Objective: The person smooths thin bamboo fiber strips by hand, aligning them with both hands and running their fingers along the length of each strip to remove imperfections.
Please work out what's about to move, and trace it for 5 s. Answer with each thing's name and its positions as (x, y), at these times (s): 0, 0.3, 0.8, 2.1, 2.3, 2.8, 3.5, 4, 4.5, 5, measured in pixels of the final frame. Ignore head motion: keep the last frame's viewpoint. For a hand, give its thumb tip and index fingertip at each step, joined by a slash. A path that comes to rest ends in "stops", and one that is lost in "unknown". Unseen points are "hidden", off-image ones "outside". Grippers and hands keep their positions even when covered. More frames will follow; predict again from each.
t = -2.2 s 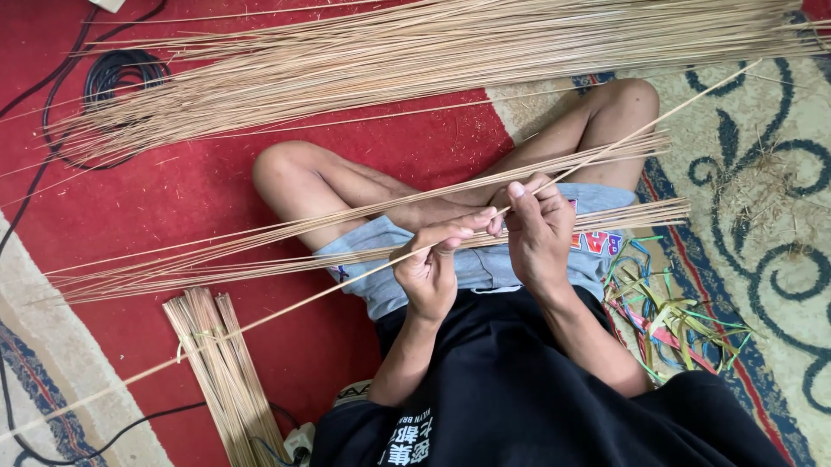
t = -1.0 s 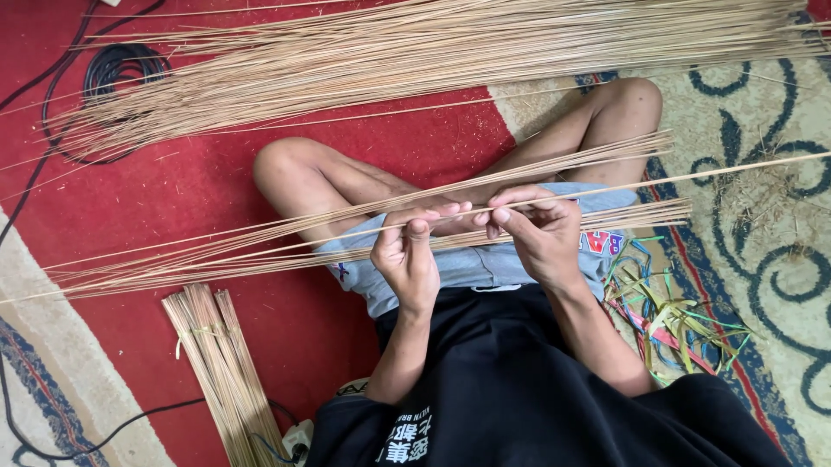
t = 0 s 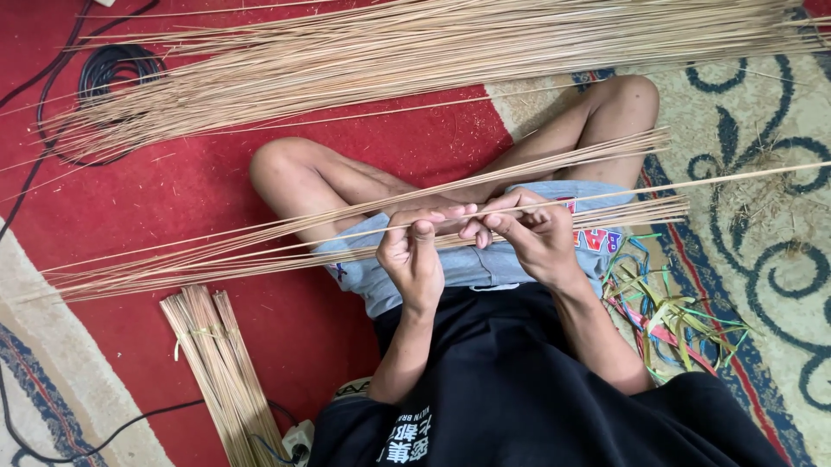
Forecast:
thin bamboo strip: (428, 222) (436, 209) (431, 200) (376, 221) (375, 212) (362, 221) (349, 229) (341, 231) (353, 218) (365, 241)
left hand: (430, 213)/(452, 218) (394, 212)/(415, 211) (418, 206)/(422, 193) (427, 205)/(430, 203) (403, 202)/(405, 199) (434, 203)/(432, 201) (404, 207)/(405, 206) (456, 204)/(441, 196) (410, 204)/(423, 196) (458, 210)/(470, 208)
right hand: (483, 217)/(477, 215) (504, 174)/(502, 202) (498, 189)/(493, 177) (500, 187)/(487, 193) (502, 206)/(496, 187) (486, 199)/(482, 195) (507, 209)/(504, 182) (512, 191)/(509, 185) (540, 184)/(537, 177) (485, 202)/(485, 200)

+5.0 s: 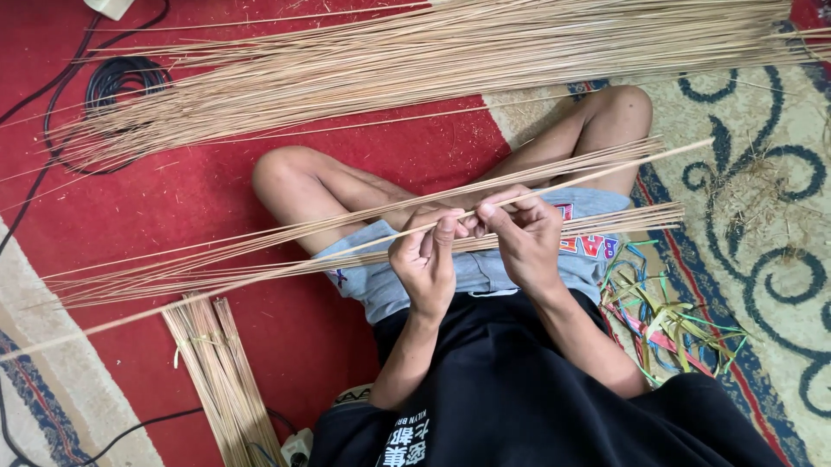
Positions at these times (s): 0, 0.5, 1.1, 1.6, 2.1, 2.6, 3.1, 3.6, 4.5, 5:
thin bamboo strip: (364, 245) (366, 235) (366, 275) (368, 224) (368, 220) (341, 228) (338, 238) (336, 233) (337, 222) (335, 261)
left hand: (454, 214)/(467, 211) (433, 214)/(446, 209) (482, 218)/(492, 216) (431, 208)/(446, 207) (441, 204)/(447, 200) (414, 211)/(418, 203) (435, 214)/(438, 204) (433, 211)/(435, 207) (393, 209)/(408, 202) (435, 213)/(445, 209)
right hand: (482, 206)/(481, 204) (460, 214)/(463, 233) (513, 184)/(511, 207) (510, 209)/(494, 184) (499, 200)/(491, 198) (518, 192)/(510, 186) (538, 181)/(532, 178) (535, 185)/(529, 184) (557, 177)/(554, 175) (488, 191)/(477, 204)

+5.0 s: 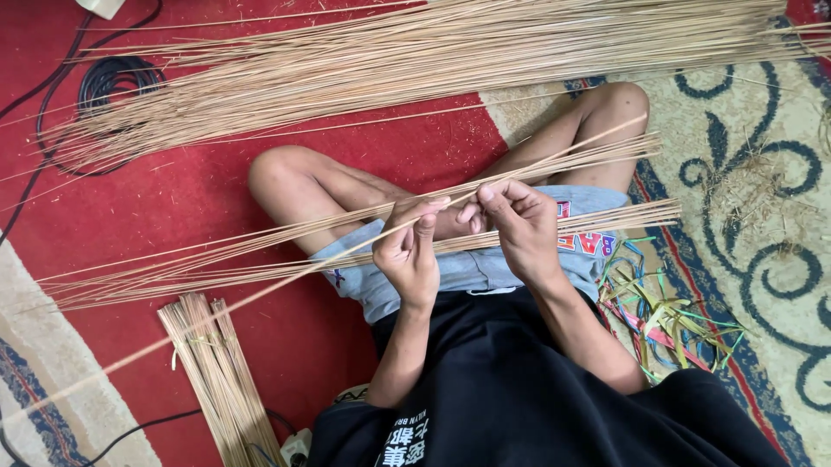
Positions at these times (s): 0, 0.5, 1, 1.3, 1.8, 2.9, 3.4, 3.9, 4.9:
thin bamboo strip: (331, 259) (350, 241) (353, 250) (351, 236) (347, 230) (350, 251) (356, 233) (339, 228) (344, 227)
left hand: (431, 209)/(441, 205) (427, 212)/(441, 205) (454, 211)/(463, 209) (425, 213)/(441, 209) (429, 210)/(443, 209) (431, 210)/(443, 205) (441, 210)/(452, 210) (421, 208)/(426, 202) (434, 206)/(434, 200)
right hand: (485, 187)/(473, 200) (463, 204)/(458, 211) (484, 197)/(478, 204) (462, 198)/(448, 221) (458, 212)/(459, 202) (460, 205)/(460, 211) (473, 201)/(472, 208) (487, 191)/(479, 190) (493, 201)/(486, 199)

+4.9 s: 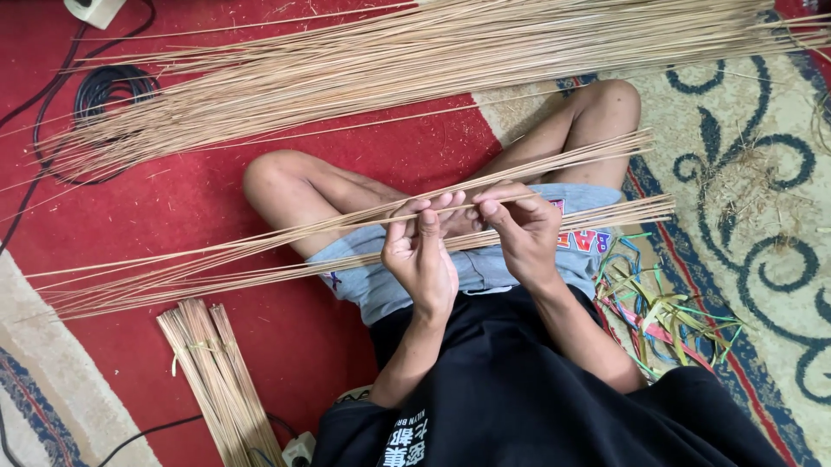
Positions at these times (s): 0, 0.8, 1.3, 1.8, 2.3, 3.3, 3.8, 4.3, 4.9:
thin bamboo strip: (338, 230) (342, 226) (347, 212) (345, 218) hidden hidden hidden hidden hidden
left hand: (427, 207)/(427, 202) (429, 202)/(438, 186) (293, 226)/(300, 223) (316, 220)/(314, 232) (392, 214)/(399, 209) (398, 213)/(397, 197) (419, 197)/(418, 191) (399, 146)/(392, 137) (458, 163)/(463, 186)
right hand: (486, 201)/(479, 200) (531, 173)/(516, 178) (665, 125)/(663, 131) (647, 136)/(660, 124) (548, 177)/(543, 164) (498, 197)/(496, 188) (479, 199)/(473, 178) (474, 154)/(476, 140) (479, 111)/(482, 117)

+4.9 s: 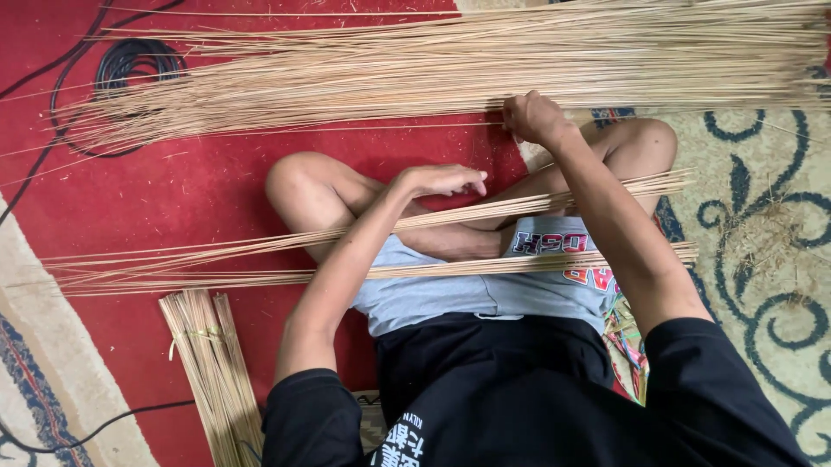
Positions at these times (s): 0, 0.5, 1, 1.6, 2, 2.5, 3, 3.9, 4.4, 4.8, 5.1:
thin bamboo strip: (465, 125) (480, 87) (500, 132) (591, 230) (610, 287) (673, 305) (664, 287) (655, 270) (658, 275) (663, 291) (671, 322)
left hand: (484, 173)/(484, 193) (408, 82)/(417, 84) (275, 128)/(314, 135) (320, 218)/(343, 208) (343, 228)/(373, 221) (402, 245)/(436, 244) (395, 245)/(426, 235) (410, 249)/(424, 229) (439, 254)/(427, 221) (416, 258)/(447, 232) (444, 255)/(465, 227)
right hand: (510, 114)/(512, 120) (545, 84)/(554, 79) (667, 107)/(705, 105) (568, 207)/(562, 200) (515, 243)/(508, 240) (489, 241)/(476, 241) (516, 225)/(496, 230) (522, 221)/(506, 227) (514, 226)/(499, 232) (503, 237)/(488, 244) (484, 247)/(465, 229)

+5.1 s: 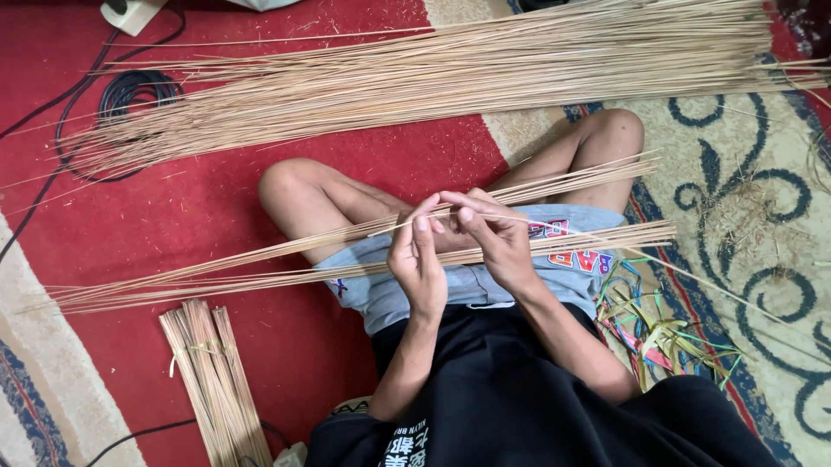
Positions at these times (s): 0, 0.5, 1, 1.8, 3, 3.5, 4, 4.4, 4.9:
thin bamboo strip: (617, 246) (605, 233) (550, 216) (449, 211) (447, 208) (434, 219) (422, 223) (421, 223) (411, 220)
left hand: (423, 217)/(440, 194) (414, 217)/(436, 204) (443, 212)/(465, 208) (436, 206)/(456, 205) (417, 208)/(441, 208) (438, 211)/(464, 212) (442, 211)/(468, 214) (435, 212)/(463, 213) (431, 210)/(457, 211)
right hand: (459, 211)/(441, 196) (470, 211)/(456, 186) (469, 213)/(459, 189) (478, 207)/(473, 185) (496, 200)/(486, 179) (489, 205)/(482, 187) (492, 205)/(488, 184) (491, 201)/(486, 182) (505, 196)/(497, 175)

